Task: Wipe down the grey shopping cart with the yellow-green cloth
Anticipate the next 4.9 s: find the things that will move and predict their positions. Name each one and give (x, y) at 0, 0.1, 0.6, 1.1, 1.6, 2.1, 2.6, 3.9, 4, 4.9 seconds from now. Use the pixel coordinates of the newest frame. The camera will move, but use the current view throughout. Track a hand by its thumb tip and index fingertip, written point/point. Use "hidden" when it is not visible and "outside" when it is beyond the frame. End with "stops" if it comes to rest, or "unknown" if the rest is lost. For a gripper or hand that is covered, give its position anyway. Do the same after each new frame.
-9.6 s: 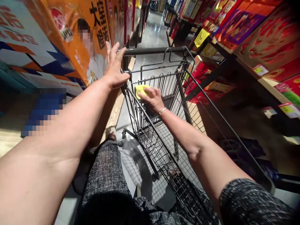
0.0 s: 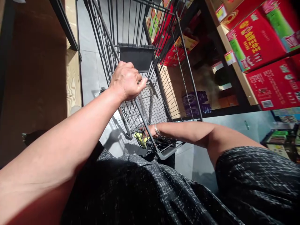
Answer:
grey wire shopping cart: (143, 88) (144, 88) (144, 89) (143, 86) (146, 84) (149, 87) (151, 88) (190, 113) (196, 121) (223, 132)
yellow-green cloth with black-handled brush: hidden hidden hidden (171, 113) (162, 140) (189, 128) (169, 142) (168, 96) (150, 100) (54, 167)
left hand: (146, 79)/(141, 85) (146, 80)/(141, 85) (146, 80)/(139, 86) (147, 80)/(140, 87) (147, 79)/(142, 85) (148, 81)/(142, 88) (148, 81)/(135, 90) (91, 78)/(92, 73) (96, 92)/(99, 95) unknown

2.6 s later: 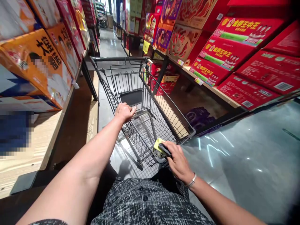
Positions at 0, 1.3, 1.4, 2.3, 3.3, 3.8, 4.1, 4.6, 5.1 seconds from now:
grey wire shopping cart: (141, 111) (160, 119) (162, 121) (166, 120) (161, 116) (156, 113) (156, 113) (154, 113) (152, 110)
yellow-green cloth with black-handled brush: (160, 146) (143, 111) (135, 116) (92, 136) (128, 128) (139, 121) (147, 114) (136, 116) (147, 110)
left hand: (136, 107)/(131, 114) (105, 109)/(105, 108) (106, 113)/(108, 116) (61, 109)/(108, 106) (85, 117)/(108, 115) (100, 116)/(103, 118) (104, 117)/(109, 113) (113, 125)/(111, 114) (124, 119)/(123, 109)
right hand: (171, 157)/(160, 143) (153, 120)/(146, 109) (147, 122)/(139, 112) (105, 141)/(86, 150) (133, 133)/(126, 132) (144, 124)/(139, 122) (155, 122)/(147, 113) (144, 123)/(134, 114) (152, 118)/(145, 108)

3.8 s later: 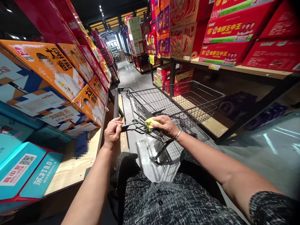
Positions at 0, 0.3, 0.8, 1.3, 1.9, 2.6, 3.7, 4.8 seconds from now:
grey wire shopping cart: (162, 114) (162, 114) (162, 114) (159, 113) (152, 112) (148, 111) stops
yellow-green cloth with black-handled brush: (150, 124) (157, 117) (148, 121) (157, 114) (154, 112) (157, 136) (159, 131) (151, 113)
left hand: (120, 125)/(123, 126) (123, 125)/(126, 122) (130, 131)/(128, 122) (138, 124)/(136, 117) (129, 120)/(127, 122) (121, 126)/(123, 123) (123, 127)/(123, 123) (137, 124)/(136, 116)
right hand: (156, 125)/(151, 124) (166, 123)/(157, 116) (156, 125)/(145, 119) (163, 119)/(155, 112) (160, 119)/(153, 110) (156, 138)/(155, 140) (158, 130)/(156, 130) (156, 118)/(149, 116)

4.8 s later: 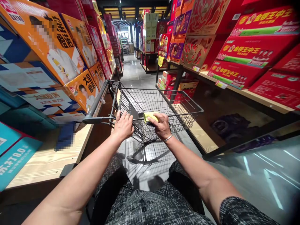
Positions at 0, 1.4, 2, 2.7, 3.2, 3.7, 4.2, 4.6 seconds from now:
grey wire shopping cart: (148, 112) (148, 112) (151, 109) (152, 107) (149, 108) (147, 107) (147, 103) (148, 103)
yellow-green cloth with black-handled brush: (150, 117) (162, 134) (174, 114) (171, 126) (168, 113) (194, 116) (178, 115) (163, 123)
left hand: (133, 126)/(133, 117) (132, 122)/(135, 117) (141, 119)/(141, 111) (154, 118)/(155, 113) (153, 119)/(154, 114) (151, 116)/(152, 112) (157, 117)/(161, 109) (152, 114)/(159, 110)
right hand: (154, 123)/(147, 120) (164, 138)/(160, 136) (176, 120)/(171, 115) (176, 129)/(171, 126) (172, 122)/(167, 112) (201, 120)/(196, 114) (184, 119)/(178, 113) (164, 128)/(160, 125)

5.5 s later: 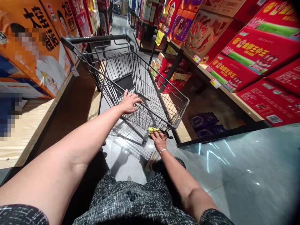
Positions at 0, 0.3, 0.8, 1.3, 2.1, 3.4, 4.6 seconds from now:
grey wire shopping cart: (136, 92) (135, 93) (131, 98) (130, 98) (128, 104) (124, 101) (122, 98)
yellow-green cloth with black-handled brush: (154, 131) (148, 135) (146, 141) (130, 140) (153, 135) (121, 132) (129, 141)
left hand: (135, 107)/(142, 104) (131, 107)/(138, 104) (135, 123)/(143, 117) (130, 120)/(135, 118) (135, 120)/(131, 119) (111, 114)/(117, 123) (111, 122)/(114, 124)
right hand: (153, 136)/(149, 133) (148, 141)/(143, 138) (147, 149)/(140, 143) (129, 149)/(123, 142) (163, 145)/(155, 131) (122, 141)/(115, 139) (129, 144)/(126, 145)

